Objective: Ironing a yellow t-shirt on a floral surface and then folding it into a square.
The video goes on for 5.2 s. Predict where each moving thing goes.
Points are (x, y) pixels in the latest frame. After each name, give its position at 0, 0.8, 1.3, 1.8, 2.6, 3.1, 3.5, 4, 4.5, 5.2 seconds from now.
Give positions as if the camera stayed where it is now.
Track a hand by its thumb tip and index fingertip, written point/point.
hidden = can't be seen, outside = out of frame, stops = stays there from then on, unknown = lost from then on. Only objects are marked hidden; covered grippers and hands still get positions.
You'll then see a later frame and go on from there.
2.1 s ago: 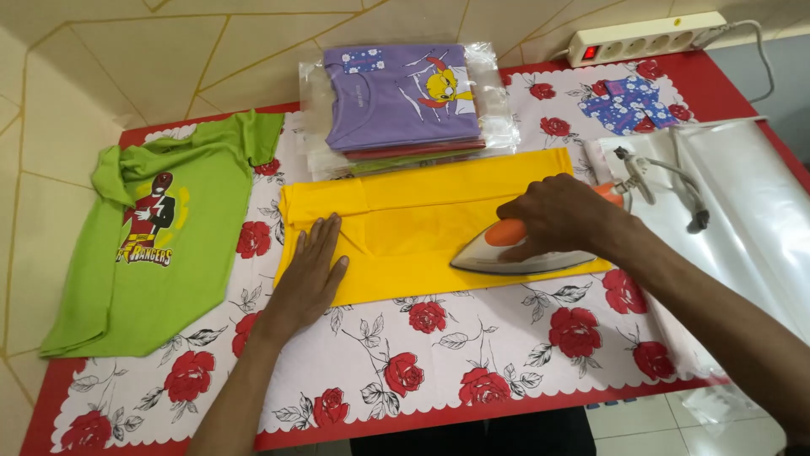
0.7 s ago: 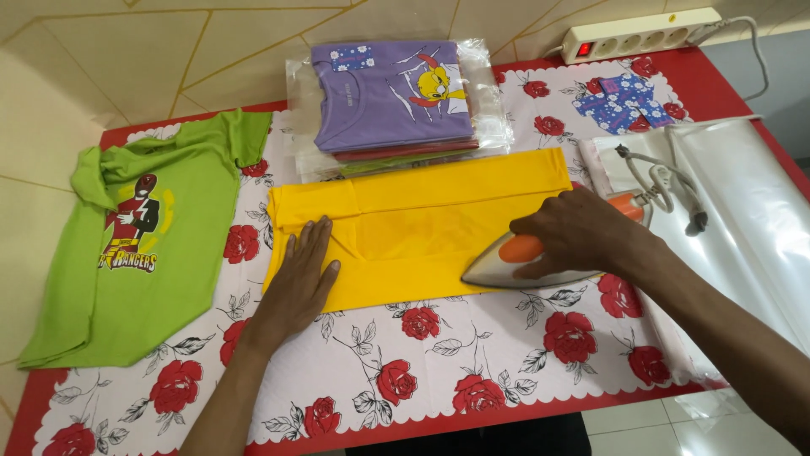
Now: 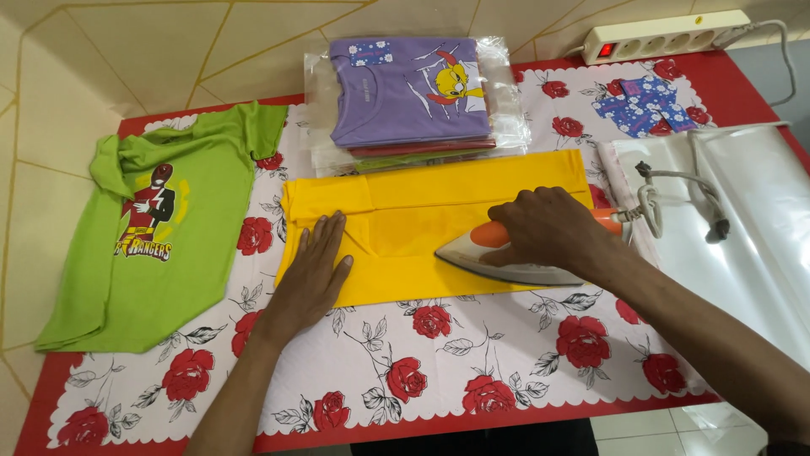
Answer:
orange and white iron: (521, 251) (501, 255) (501, 249) (511, 247) (550, 254) (561, 259) (563, 252) (548, 255) (511, 259) (505, 255)
right hand: (485, 262)/(497, 224) (466, 269)/(480, 231) (464, 258)/(478, 223) (476, 257)/(488, 222) (528, 276)/(524, 239) (535, 278)/(533, 241) (539, 272)/(536, 235) (519, 276)/(524, 235) (482, 277)/(491, 239) (467, 265)/(484, 228)

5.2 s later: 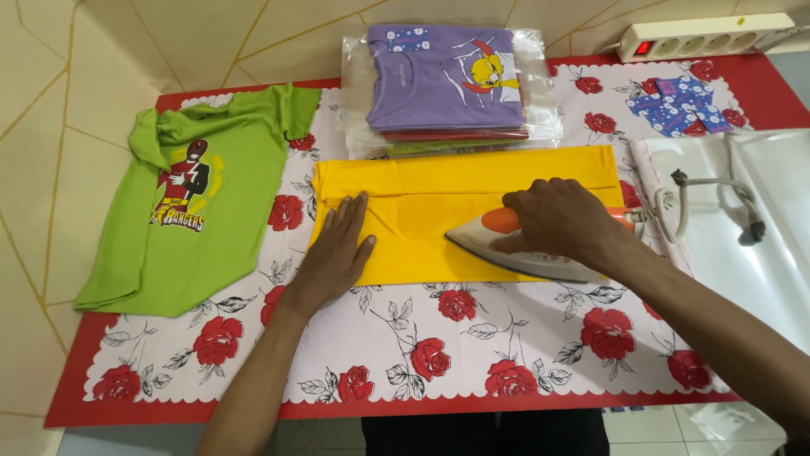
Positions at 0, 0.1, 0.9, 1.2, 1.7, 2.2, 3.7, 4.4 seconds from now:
orange and white iron: (534, 244) (530, 248) (491, 246) (476, 247) (484, 251) (551, 255) (432, 264) (388, 264)
left hand: (373, 240)/(370, 201) (372, 241)/(369, 201) (347, 232)/(347, 191) (347, 229)/(341, 189) (346, 230)/(337, 191) (343, 233)/(332, 192) (342, 224)/(334, 187) (321, 220)/(331, 186)
right hand: (496, 252)/(513, 217) (496, 263)/(509, 225) (458, 259)/(474, 221) (441, 266)/(453, 225) (451, 267)/(462, 229) (527, 274)/(531, 235) (395, 282)/(406, 239) (349, 282)/(368, 241)

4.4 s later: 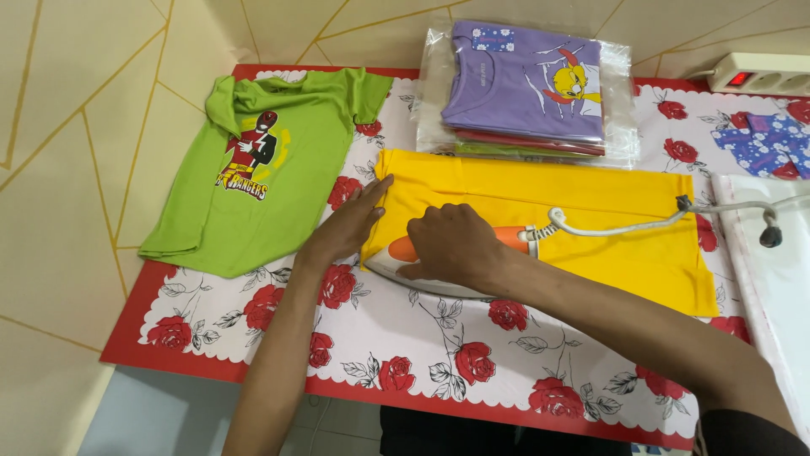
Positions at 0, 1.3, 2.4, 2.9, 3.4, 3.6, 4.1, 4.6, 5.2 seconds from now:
orange and white iron: (443, 262) (618, 268) (673, 272) (574, 240) (544, 265) (563, 269) (571, 270) stops
left hand: (382, 208)/(396, 176) (383, 208)/(390, 179) (384, 210)/(390, 180) (382, 204)/(394, 177) (408, 208)/(413, 191) (414, 214)/(420, 197) (454, 209)/(456, 201) (457, 199)/(451, 195) (451, 236)/(450, 199)
right hand: (403, 273)/(426, 236) (594, 284)/(594, 248) (638, 278)/(663, 258) (536, 242)/(564, 213) (507, 281)/(520, 238) (530, 284)/(540, 243) (539, 284)/(549, 244) stops

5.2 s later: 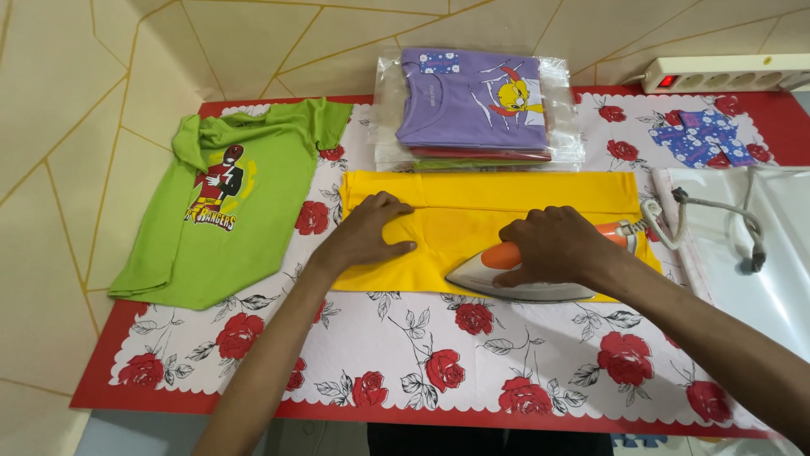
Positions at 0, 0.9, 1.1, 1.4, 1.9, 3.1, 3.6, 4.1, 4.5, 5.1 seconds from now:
orange and white iron: (532, 270) (481, 224) (481, 224) (480, 227) (482, 224) (473, 225) (470, 223) (460, 207) (429, 240) (423, 236)
left hand: (413, 248)/(411, 213) (426, 265)/(405, 209) (425, 265)/(406, 209) (426, 265)/(406, 208) (426, 265)/(405, 208) (407, 281)/(396, 204) (358, 244)/(357, 208) (344, 240)/(354, 205) (342, 236)/(348, 199) (343, 278)/(349, 203)
right hand: (499, 285)/(509, 244) (441, 240)/(456, 201) (442, 241)/(457, 201) (443, 240)/(457, 207) (449, 237)/(463, 204) (442, 243)/(452, 210) (437, 238)/(450, 206) (423, 215)/(448, 182) (393, 260)/(401, 223) (382, 248)/(400, 214)

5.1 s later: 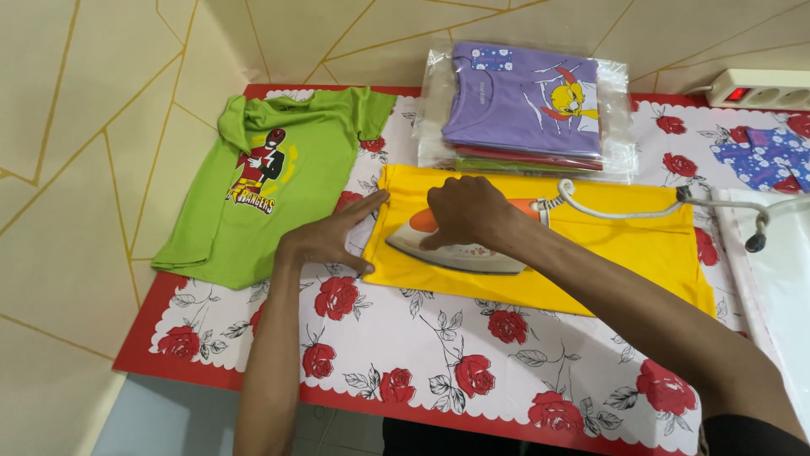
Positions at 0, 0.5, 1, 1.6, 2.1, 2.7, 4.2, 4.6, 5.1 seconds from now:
orange and white iron: (463, 238) (466, 229) (467, 223) (482, 224) (485, 222) (457, 232) (473, 223) (491, 231) (503, 232)
right hand: (421, 247)/(440, 213) (423, 233)/(446, 196) (428, 232)/(448, 196) (448, 244)/(454, 207) (452, 239)/(459, 203) (419, 246)/(427, 210) (429, 228)/(453, 190) (453, 245)/(475, 208) (467, 245)/(484, 211)

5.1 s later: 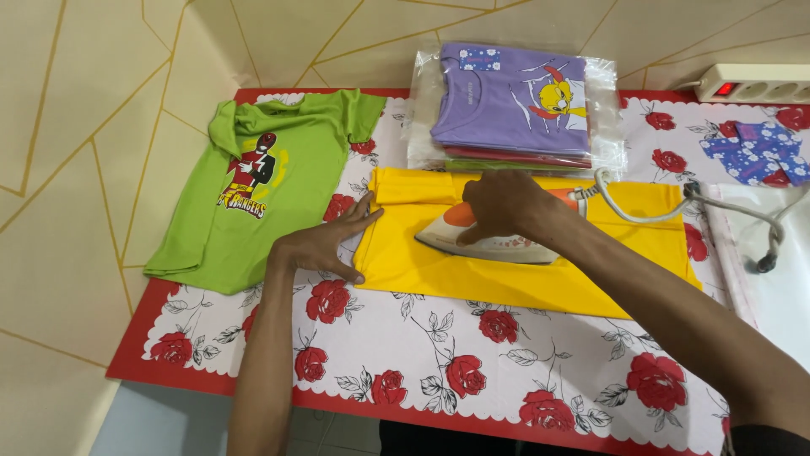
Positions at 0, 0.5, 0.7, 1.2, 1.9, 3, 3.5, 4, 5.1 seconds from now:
orange and white iron: (495, 232) (502, 231) (504, 229) (512, 233) (521, 235) (510, 229) (504, 223) (543, 225) (509, 234)
left hand: (365, 286)/(384, 209) (365, 286)/(385, 208) (364, 286)/(385, 209) (365, 284)/(384, 208) (365, 284)/(383, 209) (366, 286)/(385, 209) (361, 286)/(383, 209) (374, 271)/(382, 204) (429, 263)/(438, 218)
right hand: (458, 245)/(475, 211) (465, 242)/(484, 206) (465, 239)/(490, 202) (477, 249)/(494, 210) (486, 244)/(498, 215) (476, 236)/(491, 204) (467, 237)/(489, 202) (500, 231)/(525, 200) (471, 249)/(489, 215)

